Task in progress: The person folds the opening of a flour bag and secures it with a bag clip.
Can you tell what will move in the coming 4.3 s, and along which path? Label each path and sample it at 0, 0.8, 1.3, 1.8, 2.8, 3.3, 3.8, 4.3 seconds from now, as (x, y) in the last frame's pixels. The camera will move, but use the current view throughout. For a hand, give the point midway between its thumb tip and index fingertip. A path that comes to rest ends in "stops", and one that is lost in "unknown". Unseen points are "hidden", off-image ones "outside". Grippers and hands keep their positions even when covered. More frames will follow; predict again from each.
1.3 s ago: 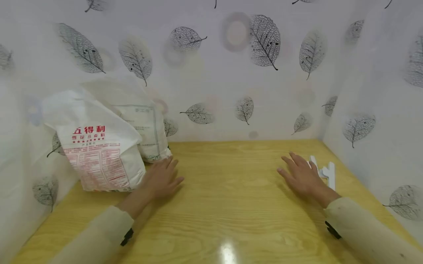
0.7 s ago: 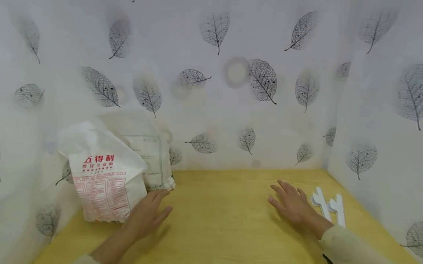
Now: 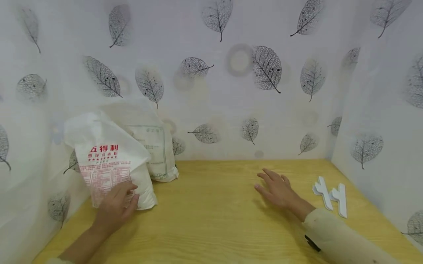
left hand: (136, 192) (104, 193) (94, 192) (89, 189) (93, 179) stops
right hand: (257, 180) (228, 181) (220, 180) (210, 183) (188, 190) (176, 192) (158, 197) (151, 200)

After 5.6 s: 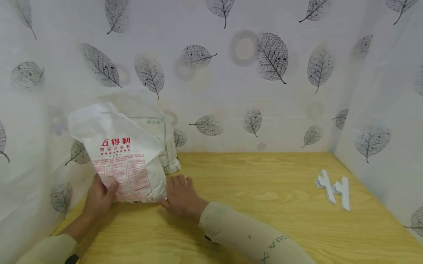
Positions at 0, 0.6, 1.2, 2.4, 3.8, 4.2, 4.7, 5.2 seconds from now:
white flour bag with red print: (123, 155) (129, 155) (138, 155) (153, 155) (175, 153) (179, 152) (184, 151) (192, 150)
left hand: (111, 176) (121, 177) (128, 177) (143, 176) (167, 173) (172, 171) (178, 170) (183, 169)
right hand: (163, 190) (167, 189) (176, 188) (190, 189) (209, 186) (213, 185) (218, 184) (225, 184)

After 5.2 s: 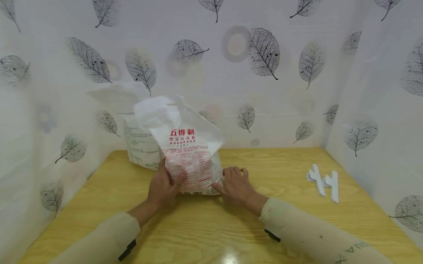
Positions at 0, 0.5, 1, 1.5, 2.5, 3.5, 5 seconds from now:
white flour bag with red print: (185, 147) (189, 146) (196, 145) (203, 145) (213, 144) stops
left hand: (176, 166) (181, 165) (189, 164) (194, 164) (204, 163) (205, 165) (194, 129)
right hand: (218, 179) (222, 179) (228, 179) (234, 179) (245, 179) (245, 180) (251, 133)

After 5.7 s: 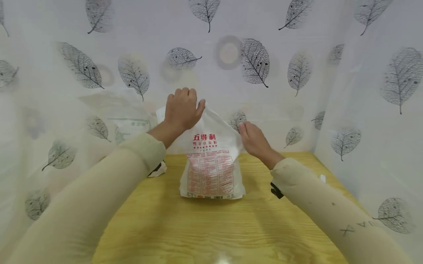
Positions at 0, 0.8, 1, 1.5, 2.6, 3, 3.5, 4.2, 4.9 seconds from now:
left hand: (198, 101) (203, 109) (202, 114) (204, 120) (203, 123) (204, 125) (210, 127) (199, 126) (197, 119)
right hand: (241, 130) (233, 140) (233, 143) (235, 147) (226, 138) (215, 130) (220, 135) (233, 145) (241, 147)

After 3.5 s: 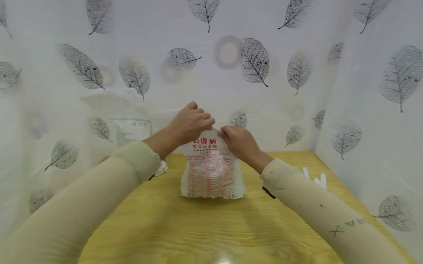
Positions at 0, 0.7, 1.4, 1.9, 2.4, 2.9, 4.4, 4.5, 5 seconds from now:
white and blue bag clip: (306, 173) (306, 173) (306, 173) (306, 173) (306, 173) (306, 183) (265, 151) (264, 148) (253, 138)
left hand: (210, 126) (199, 125) (197, 119) stops
right hand: (220, 134) (232, 144) (241, 146) (277, 152) (300, 175) (296, 178) (268, 148) (267, 144) (258, 135)

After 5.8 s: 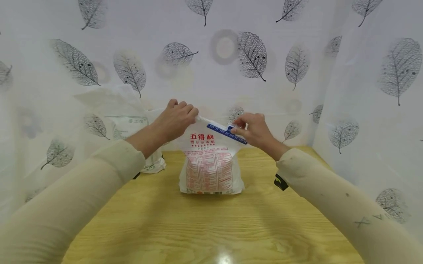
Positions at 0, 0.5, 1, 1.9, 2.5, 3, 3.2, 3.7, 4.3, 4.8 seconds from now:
white and blue bag clip: (227, 133) (220, 130) (217, 128) (217, 132) stops
left hand: (195, 119) (194, 119) (193, 119) (164, 118) (149, 134) (181, 161) (193, 170) (194, 176) (195, 176) (199, 177)
right hand: (233, 129) (225, 126) (222, 124) (239, 149) (237, 163) (233, 173) stops

